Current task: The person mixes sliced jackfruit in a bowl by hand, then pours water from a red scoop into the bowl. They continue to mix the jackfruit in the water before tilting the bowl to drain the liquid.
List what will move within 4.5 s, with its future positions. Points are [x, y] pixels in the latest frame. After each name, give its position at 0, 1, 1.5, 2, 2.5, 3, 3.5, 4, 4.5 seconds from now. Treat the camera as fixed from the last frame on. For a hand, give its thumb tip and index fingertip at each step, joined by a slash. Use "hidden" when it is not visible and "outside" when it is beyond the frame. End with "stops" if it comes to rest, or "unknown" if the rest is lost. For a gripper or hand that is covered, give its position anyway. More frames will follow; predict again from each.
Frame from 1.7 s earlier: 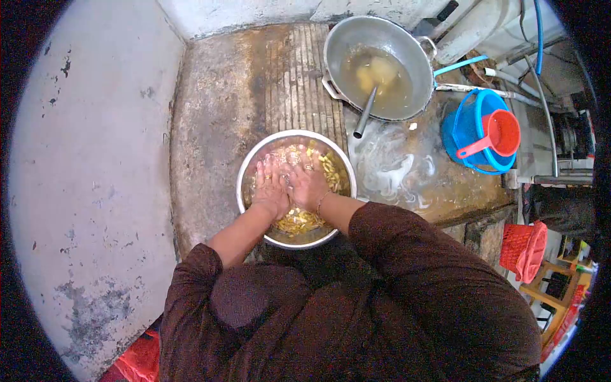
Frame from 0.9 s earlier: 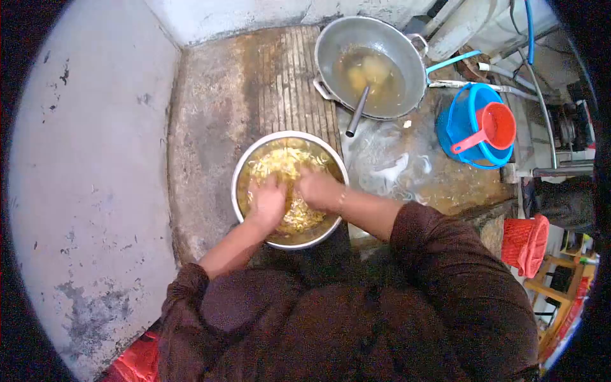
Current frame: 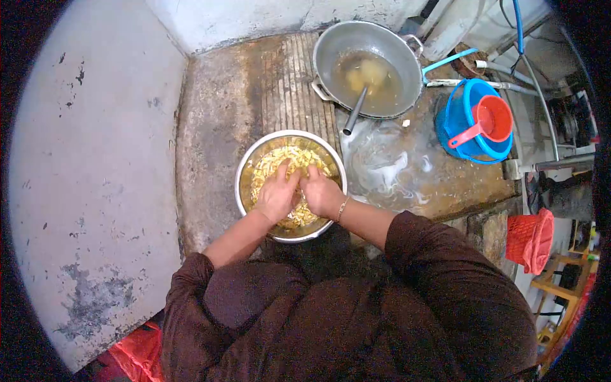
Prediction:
steel bowl: [291, 186] [320, 184] [379, 154] [397, 147] stops
sliced yellow jackfruit: [291, 186] [325, 186] [383, 158] [408, 156] [413, 155] [414, 162] [409, 158] stops
left hand: [296, 192]/[297, 171] [331, 166]/[335, 152] [361, 116]/[333, 91] [371, 136]/[371, 128] [374, 149]/[372, 135] [376, 151]/[375, 140] [373, 152]/[368, 140] [375, 151]/[369, 140] [382, 153]/[376, 143]
right hand: [307, 192]/[306, 184] [363, 189]/[365, 191] [423, 170]/[420, 173] [442, 166]/[437, 165] [461, 136]/[462, 139] [440, 112]/[420, 120] [432, 140]/[432, 129] [426, 142]/[432, 127] [418, 145]/[425, 130]

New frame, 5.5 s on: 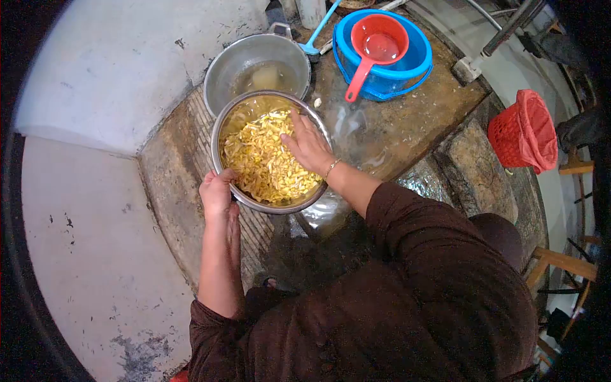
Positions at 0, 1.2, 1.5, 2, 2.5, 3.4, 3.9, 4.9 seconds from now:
left hand: [234, 172]/[229, 166] [233, 170]/[226, 168] [233, 169]/[226, 168] [234, 168]/[226, 166] [233, 167]/[225, 167] [237, 162]/[227, 162] [242, 160]/[229, 161] [245, 158]/[232, 161]
right hand: [285, 136]/[297, 111] [281, 144]/[296, 114] [280, 142]/[295, 116] [278, 143]/[296, 114] [277, 144]/[296, 116] [275, 145]/[294, 117] [274, 145]/[293, 117] [281, 149]/[292, 118]

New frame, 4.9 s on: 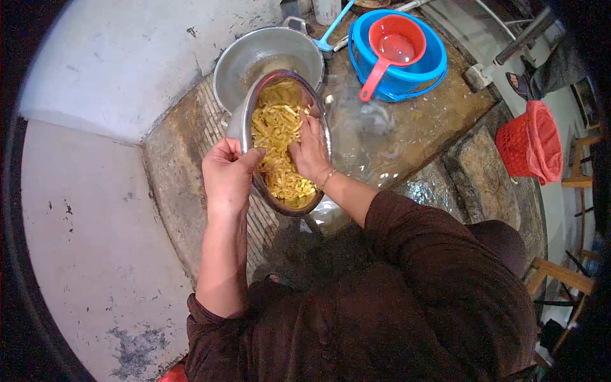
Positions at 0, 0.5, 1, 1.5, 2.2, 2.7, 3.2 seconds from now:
steel bowl: [281, 142] [281, 142] [283, 143] [280, 145] [272, 146] [280, 124] [297, 130]
sliced yellow jackfruit: [280, 154] [282, 154] [284, 155] [283, 157] [285, 154] [286, 143] [298, 145]
left hand: [259, 150]/[245, 153] [265, 148]/[252, 154] [271, 147]/[258, 154] [269, 150]/[257, 155] [229, 158]/[223, 152] [228, 168]/[232, 155] [251, 166]/[252, 149]
right hand: [293, 144]/[306, 113] [294, 144]/[305, 112] [295, 145]/[303, 113] [294, 144]/[304, 112] [294, 137]/[291, 114] [273, 139]/[271, 134] [306, 126]/[305, 125]

